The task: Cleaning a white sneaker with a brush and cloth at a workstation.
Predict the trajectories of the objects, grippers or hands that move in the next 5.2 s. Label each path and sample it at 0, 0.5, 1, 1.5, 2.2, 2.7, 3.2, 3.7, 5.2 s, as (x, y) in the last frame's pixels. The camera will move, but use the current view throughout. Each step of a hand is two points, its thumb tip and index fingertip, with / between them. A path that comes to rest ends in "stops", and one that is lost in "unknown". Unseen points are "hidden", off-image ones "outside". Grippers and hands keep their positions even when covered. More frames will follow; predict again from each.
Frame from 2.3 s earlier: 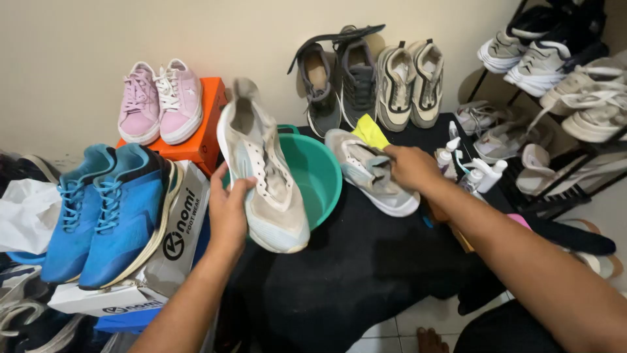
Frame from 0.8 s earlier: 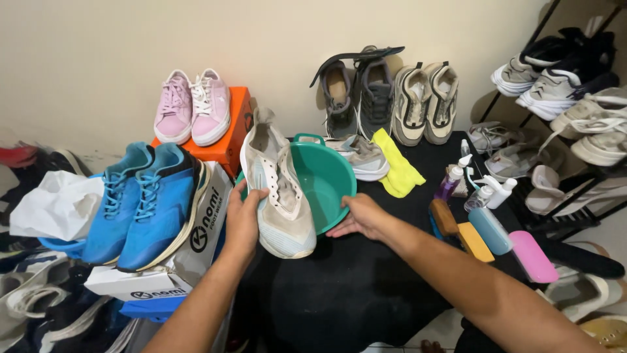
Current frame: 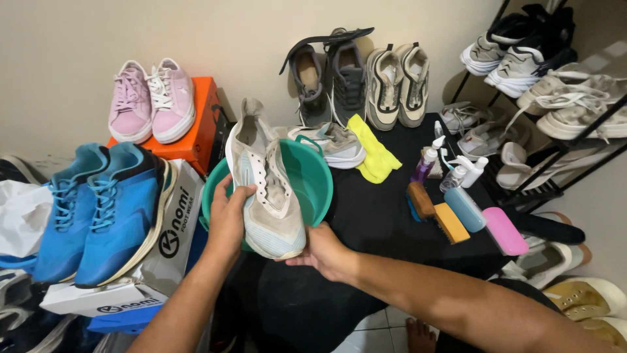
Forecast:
white laceless sneaker with light blue accents: (265, 188) (271, 188) (288, 189) (282, 190) (259, 187) (261, 188) (260, 189) (267, 190) (268, 171)
wooden brush with blue bristles: (419, 201) (419, 201) (408, 198) (392, 174) (332, 180) (329, 203) (326, 208) (343, 216) (296, 187)
left hand: (252, 185)/(233, 173) (259, 186)/(243, 175) (275, 186)/(261, 170) (266, 186)/(254, 171) (247, 183)/(230, 171) (251, 184)/(232, 173) (247, 185)/(231, 173) (250, 184)/(235, 170) (281, 209)/(257, 168)
right hand: (289, 218)/(286, 229) (401, 196)/(410, 204) (404, 208)/(413, 189) (391, 188)/(388, 170) (316, 177)/(328, 180) (312, 205)/(319, 204) (308, 209)/(320, 211) (327, 222)/(338, 223) (295, 204)/(290, 163)

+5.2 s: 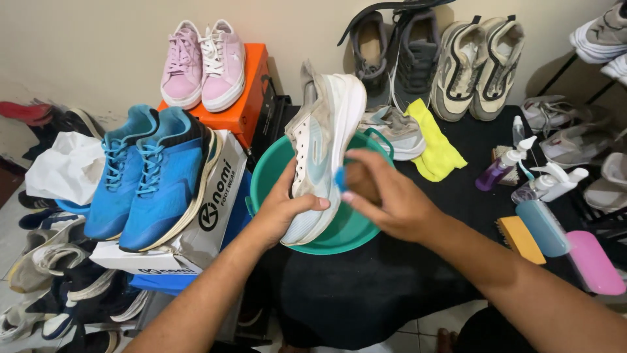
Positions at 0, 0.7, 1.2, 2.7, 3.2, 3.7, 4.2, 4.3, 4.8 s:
white laceless sneaker with light blue accents: (321, 157) (332, 175) (342, 176) (313, 213) (313, 216) (316, 216) (331, 222) (327, 221) (327, 217)
wooden brush with blue bristles: (357, 182) (371, 143) (406, 133) (379, 170) (361, 158) (371, 151) (357, 182) (354, 173) (359, 151)
left hand: (332, 203)/(307, 151) (342, 227)/(317, 158) (331, 221)/(317, 154) (312, 185)/(309, 159) (309, 189)/(306, 165) (313, 189)/(309, 164) (324, 185)/(334, 165) stops
right hand: (347, 199)/(348, 150) (362, 154)/(366, 113) (394, 128)/(412, 128) (367, 150)/(372, 157) (362, 175)/(362, 132) (372, 170)/(369, 124) (350, 200)/(341, 160) (349, 187)/(344, 148) (352, 165)/(353, 125)

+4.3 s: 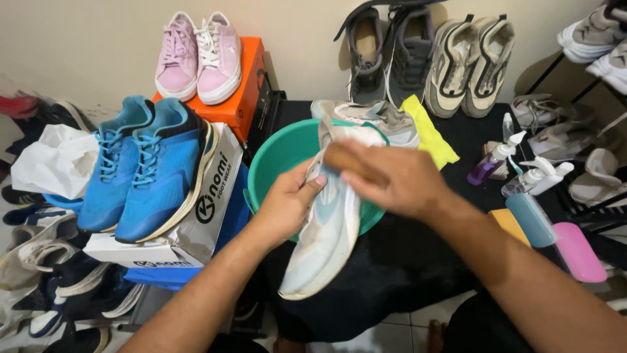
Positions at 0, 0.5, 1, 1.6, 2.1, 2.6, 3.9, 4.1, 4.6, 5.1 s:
white laceless sneaker with light blue accents: (326, 214) (326, 210) (326, 211) (329, 190) (331, 156) (316, 170) (299, 189) (301, 189) (291, 187) (295, 189)
wooden brush with blue bristles: (354, 166) (359, 144) (337, 172) (398, 129) (427, 146) (411, 166) (387, 176) (398, 173) (350, 224) (378, 185)
left hand: (326, 178)/(334, 157) (322, 178)/(329, 158) (319, 179)/(331, 159) (319, 168)/(331, 148) (315, 162)/(347, 150) (303, 163)/(325, 160) (351, 217)/(342, 197) (353, 213)/(346, 195) (345, 189)/(348, 197) (343, 194)/(351, 193)
right hand: (349, 180)/(344, 141) (352, 158)/(353, 118) (333, 187)/(327, 145) (408, 123)/(399, 128) (434, 131)/(417, 125) (395, 158)/(398, 155) (362, 176)/(369, 160) (399, 143)/(389, 141) (352, 238)/(342, 209) (375, 202)/(371, 165)

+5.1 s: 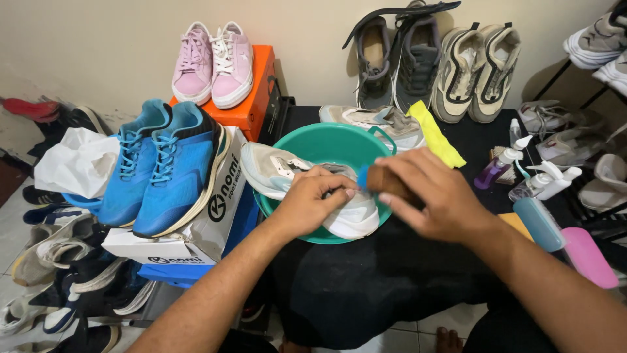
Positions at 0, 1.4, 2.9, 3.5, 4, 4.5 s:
white laceless sneaker with light blue accents: (304, 186) (315, 192) stops
wooden brush with blue bristles: (384, 182) (392, 188) (392, 184) (396, 185) (382, 200) (392, 184)
left hand: (350, 192)/(357, 191) (361, 194)/(363, 200) (356, 190)/(361, 202) (357, 192)/(363, 202) (356, 193)/(357, 204) (359, 190)/(363, 200)
right hand: (380, 198)/(377, 163) (378, 200)/(380, 169) (380, 191)/(383, 165) (383, 192)/(386, 166) (369, 208)/(366, 177) (380, 194)/(379, 164)

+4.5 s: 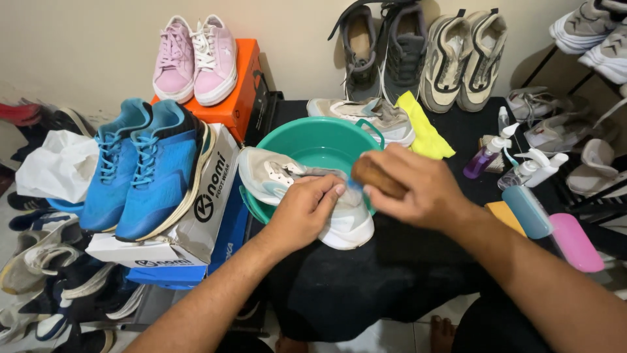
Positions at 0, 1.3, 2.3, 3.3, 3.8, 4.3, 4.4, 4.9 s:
wooden brush with blue bristles: (376, 177) (377, 178) (377, 192) (375, 177) (370, 173) (364, 187) (354, 203) (357, 196)
right hand: (365, 189)/(363, 158) (366, 188)/(364, 159) (360, 205)/(358, 169) (366, 189)/(366, 159) (379, 184)/(368, 157) (377, 197)/(360, 170) (368, 209)/(348, 191) (371, 206)/(354, 181)

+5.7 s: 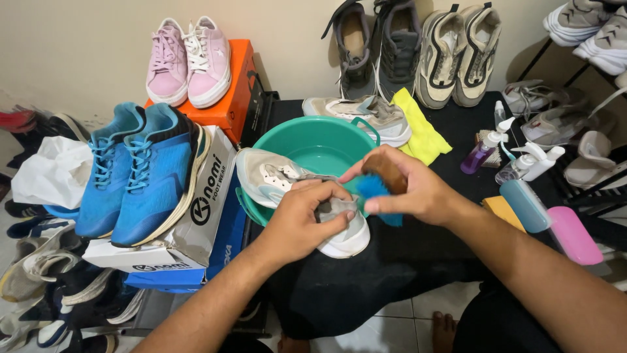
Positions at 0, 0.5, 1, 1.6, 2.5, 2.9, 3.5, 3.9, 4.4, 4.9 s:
white laceless sneaker with light blue accents: (299, 194) (334, 220) (336, 221) (324, 210) (340, 159) (322, 175) (322, 178) (320, 179) (311, 176) (312, 179)
wooden brush with blue bristles: (380, 188) (377, 196) (388, 217) (389, 188) (393, 166) (381, 175) (332, 184) (341, 153) (346, 149) (359, 137)
left hand: (354, 215)/(354, 202) (346, 205)/(351, 195) (366, 241)/(360, 227) (319, 196)/(298, 218) (326, 221)/(324, 205) (311, 193)/(295, 188) (297, 170)/(296, 193) (297, 169)/(295, 192) (286, 165)/(284, 186) (288, 170)/(287, 191)
right hand: (361, 210)/(354, 171) (359, 239)/(353, 185) (374, 257)/(367, 216) (363, 182)/(365, 182) (367, 150)/(385, 147) (364, 145)/(367, 161) (333, 203)/(334, 158) (341, 161)/(340, 120) (345, 164)/(340, 127) (357, 150)/(358, 117)

